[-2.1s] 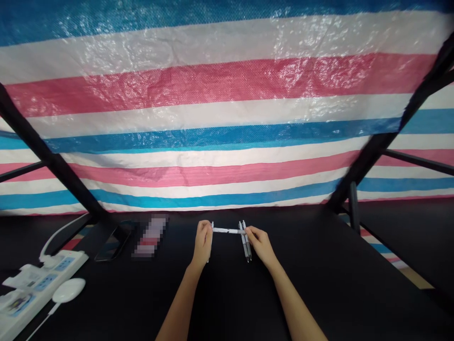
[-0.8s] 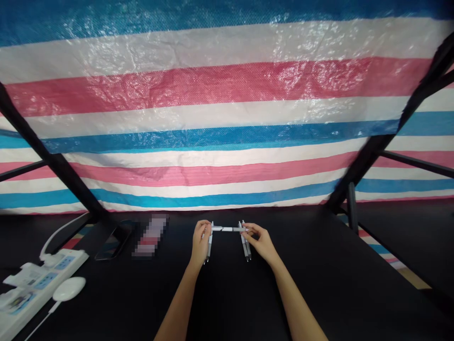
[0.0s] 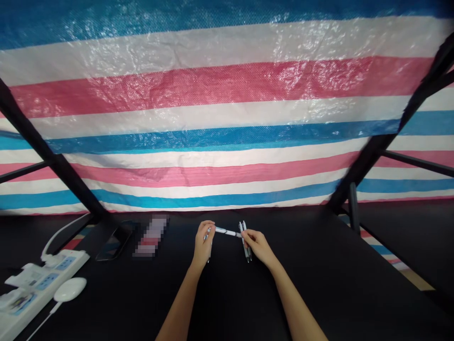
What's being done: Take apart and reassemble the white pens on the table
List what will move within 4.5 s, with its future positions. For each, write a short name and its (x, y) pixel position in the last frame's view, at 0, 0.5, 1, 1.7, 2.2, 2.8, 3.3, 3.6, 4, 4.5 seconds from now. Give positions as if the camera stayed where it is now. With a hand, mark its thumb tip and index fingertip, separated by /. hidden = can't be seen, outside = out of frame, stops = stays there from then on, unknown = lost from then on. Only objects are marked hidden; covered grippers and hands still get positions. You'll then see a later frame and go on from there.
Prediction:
left hand: (214, 226)/(217, 228) (206, 223)/(210, 233) (201, 225)/(206, 230) (212, 225)/(216, 232) (214, 226)/(212, 241) (216, 227)/(217, 238) (216, 228)/(219, 232) stops
right hand: (241, 231)/(243, 244) (244, 232)/(243, 232) (249, 228)/(248, 227) (241, 232)/(240, 232) (241, 231)/(240, 231) (242, 230)/(239, 227) (240, 232)/(239, 239) (238, 235)/(239, 231) (238, 234)/(237, 240) (237, 235)/(237, 236)

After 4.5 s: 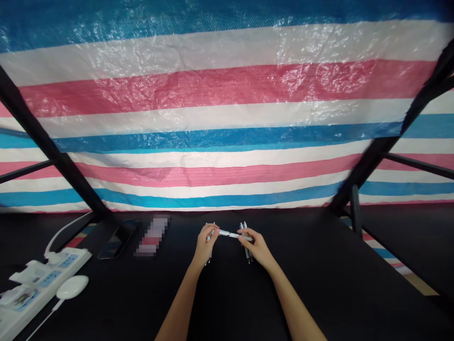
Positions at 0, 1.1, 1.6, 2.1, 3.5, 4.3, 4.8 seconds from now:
white pen with grey grip: (231, 235) (229, 232) (228, 231) (229, 233) (212, 249) (207, 245) (209, 244)
left hand: (218, 228)/(222, 233) (214, 226)/(217, 234) (213, 226)/(216, 233) (214, 226)/(214, 237) (216, 227)/(212, 219) (211, 225)/(206, 217) (213, 226)/(204, 216)
right hand: (238, 236)/(238, 237) (243, 231)/(242, 236) (243, 232)/(245, 240) (244, 230)/(251, 247) (258, 223)/(253, 236) (255, 225)/(252, 238) (254, 225)/(251, 238)

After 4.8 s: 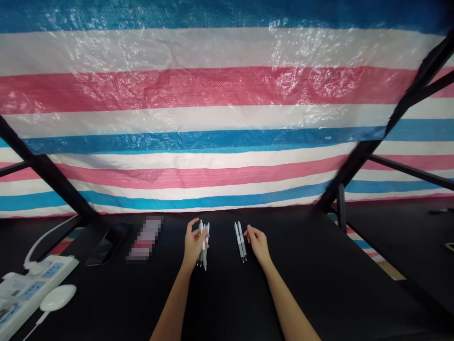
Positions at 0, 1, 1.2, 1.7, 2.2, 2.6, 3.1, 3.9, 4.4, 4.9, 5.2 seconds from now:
white pen with grey grip: (238, 242) (238, 242) (238, 242) (238, 242) (239, 243) (237, 240) (231, 234) (227, 231) stops
left hand: (208, 227)/(198, 217) (214, 225)/(210, 219) (215, 227)/(212, 217) (213, 228)/(213, 217) (211, 226)/(211, 217) (196, 223)/(196, 219) (211, 230)/(211, 223) (209, 229)/(211, 226) (207, 229)/(211, 232) (207, 229)/(209, 235) (207, 229)/(211, 231)
right hand: (248, 225)/(245, 237) (247, 225)/(244, 238) (247, 225)/(244, 238) (246, 226)/(244, 238) (237, 235)/(242, 242) (237, 237)/(239, 241) (235, 233)/(232, 233) (239, 231)/(235, 234) (237, 232)/(234, 238) (238, 233)/(233, 236) (239, 231)/(236, 241)

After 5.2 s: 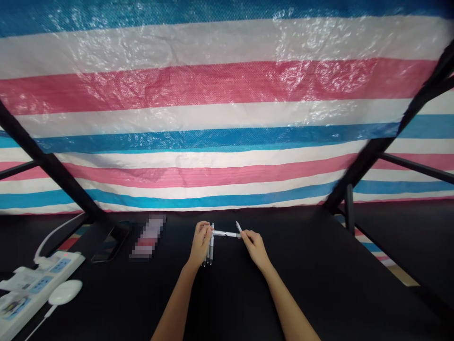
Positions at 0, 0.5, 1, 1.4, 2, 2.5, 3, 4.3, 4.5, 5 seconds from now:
left hand: (209, 228)/(214, 230) (210, 228)/(213, 233) (206, 226)/(210, 231) (208, 226)/(211, 232) (210, 228)/(213, 230) (208, 227)/(210, 239) (202, 225)/(201, 242) (200, 225)/(199, 241) (204, 226)/(204, 242) (207, 228)/(209, 242)
right hand: (241, 231)/(239, 241) (236, 233)/(233, 241) (240, 231)/(239, 225) (241, 232)/(239, 228) (240, 231)/(237, 227) (238, 234)/(235, 233) (240, 234)/(237, 235) (241, 233)/(238, 231) (238, 234)/(235, 232) (238, 235)/(234, 233)

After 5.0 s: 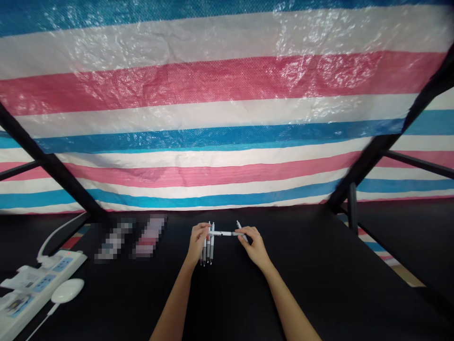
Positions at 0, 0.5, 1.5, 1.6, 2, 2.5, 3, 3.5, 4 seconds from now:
left hand: (207, 227)/(209, 241) (206, 226)/(209, 240) (205, 226)/(208, 240) (205, 226)/(208, 240) (205, 225)/(207, 240) (204, 225)/(207, 240) (206, 226)/(208, 240) (209, 227)/(208, 241) (207, 226)/(210, 229)
right hand: (238, 234)/(234, 232) (239, 234)/(238, 223) (243, 232)/(241, 235) (241, 234)/(240, 234) (241, 234)/(240, 235) (241, 233)/(240, 237) (242, 231)/(246, 246) (243, 230)/(252, 245) (241, 232)/(241, 244)

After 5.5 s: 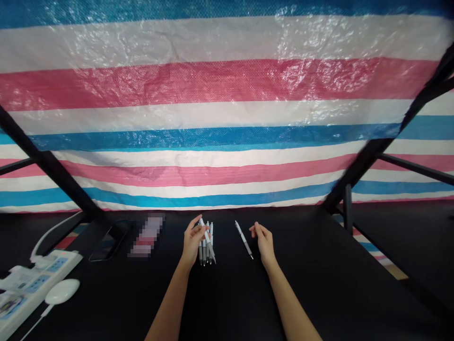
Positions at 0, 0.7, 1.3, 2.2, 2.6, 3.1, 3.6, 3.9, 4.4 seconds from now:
left hand: (206, 225)/(202, 214) (204, 225)/(201, 214) (206, 226)/(202, 215) (206, 226)/(202, 216) (203, 225)/(200, 215) (202, 224)/(197, 214) (205, 228)/(201, 219) (204, 230)/(203, 223) (205, 230)/(205, 224)
right hand: (256, 221)/(250, 232) (259, 221)/(253, 231) (258, 221)/(252, 231) (258, 221)/(252, 231) (257, 221)/(252, 231) (257, 221)/(252, 231) (257, 221)/(252, 232) (256, 222)/(252, 232) (240, 238)/(243, 238)

